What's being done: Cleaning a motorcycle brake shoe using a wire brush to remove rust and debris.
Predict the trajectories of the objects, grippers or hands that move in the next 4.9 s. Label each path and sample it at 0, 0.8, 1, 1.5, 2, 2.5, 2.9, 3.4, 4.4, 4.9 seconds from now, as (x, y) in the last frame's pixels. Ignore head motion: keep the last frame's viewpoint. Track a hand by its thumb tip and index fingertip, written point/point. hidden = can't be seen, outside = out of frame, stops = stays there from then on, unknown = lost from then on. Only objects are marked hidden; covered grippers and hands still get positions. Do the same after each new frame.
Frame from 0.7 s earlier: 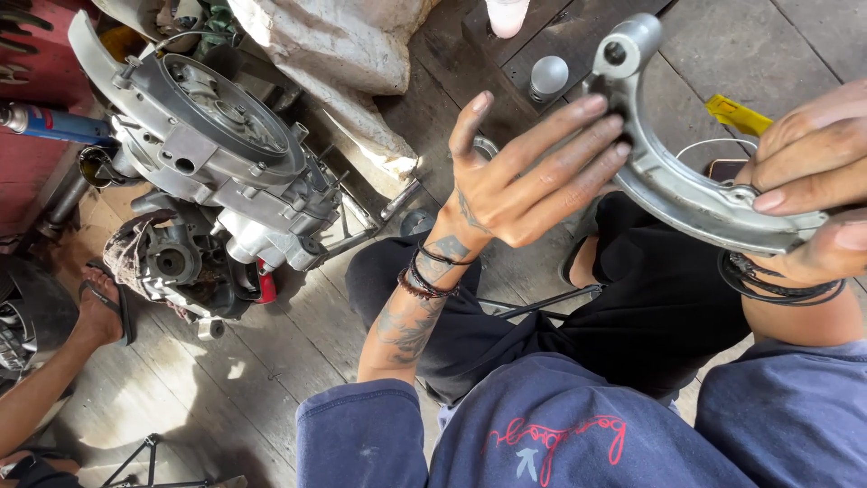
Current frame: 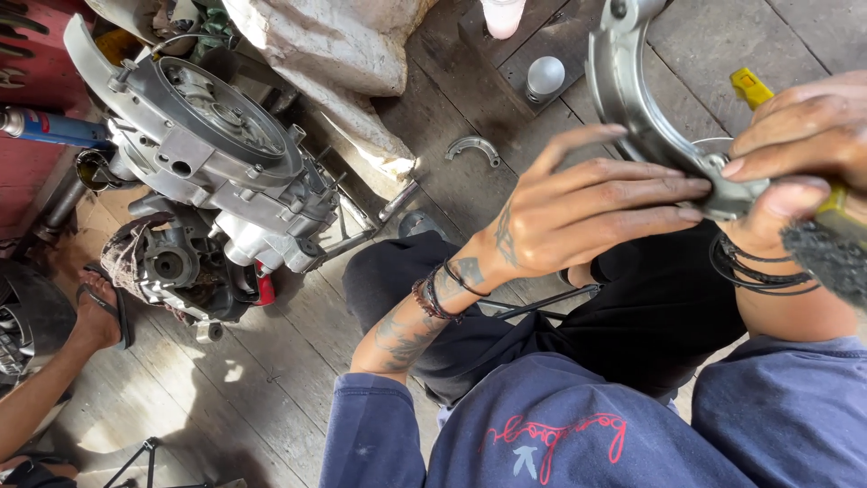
curved silver brake shoe: (650, 133) (531, 112) (513, 108) (522, 105) (529, 121) (529, 122) (523, 107) (537, 116) (504, 108) (503, 111)
yellow-handled wire brush: (813, 183) (625, 186) (652, 101) (632, 121) (635, 165) (608, 215) (647, 103) (606, 139) (641, 114) (625, 127)
left hand: (616, 297)/(693, 213) (503, 57)/(565, 21) (480, 62)/(519, 5) (493, 53)/(537, 45) (523, 62)/(573, 25) (515, 60)/(581, 23) (495, 60)/(520, 12) (502, 60)/(549, 46) (480, 48)/(525, 21) (490, 52)/(532, 48)
right hand: (767, 166)/(747, 162) (547, 281)/(599, 168) (646, 90)/(658, 67) (563, 141)/(614, 61) (587, 137)/(549, 129) (568, 204)/(527, 199) (627, 90)/(656, 52) (604, 115)/(591, 88) (621, 71)/(610, 85) (600, 101)/(587, 99)

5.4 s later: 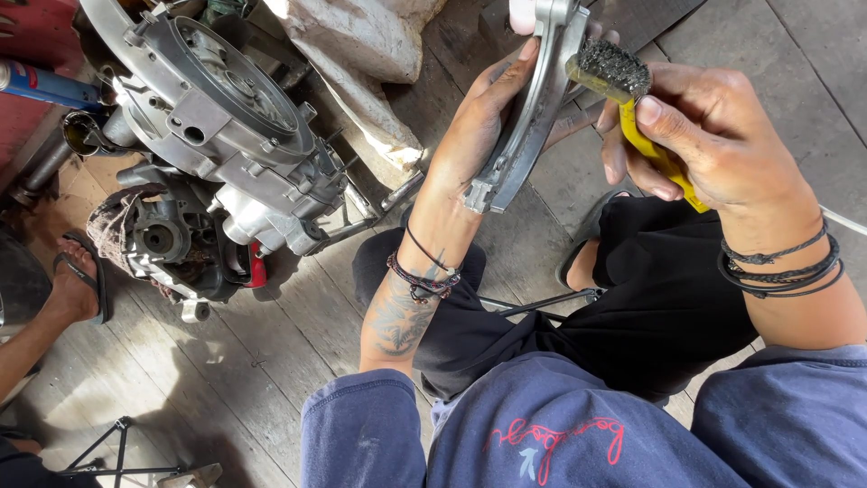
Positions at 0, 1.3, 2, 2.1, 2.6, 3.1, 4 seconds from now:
curved silver brake shoe: (536, 108) (548, 113) (555, 121) (552, 117) stops
yellow-handled wire brush: (648, 140) (693, 74) (672, 78) (672, 86) (645, 95) (666, 71) (644, 101)
left hand: (531, 60)/(579, 38) (553, 71)/(580, 42) (557, 76)/(585, 45) (554, 75)/(580, 48) (566, 71)/(595, 46) (561, 65)/(588, 29) (566, 77)/(597, 46)
right hand: (640, 108)/(607, 123) (594, 105)/(587, 112) (576, 124)/(568, 134) (571, 135)/(567, 144) (571, 146)/(565, 149) (573, 123)/(567, 122) (576, 156)/(569, 154)

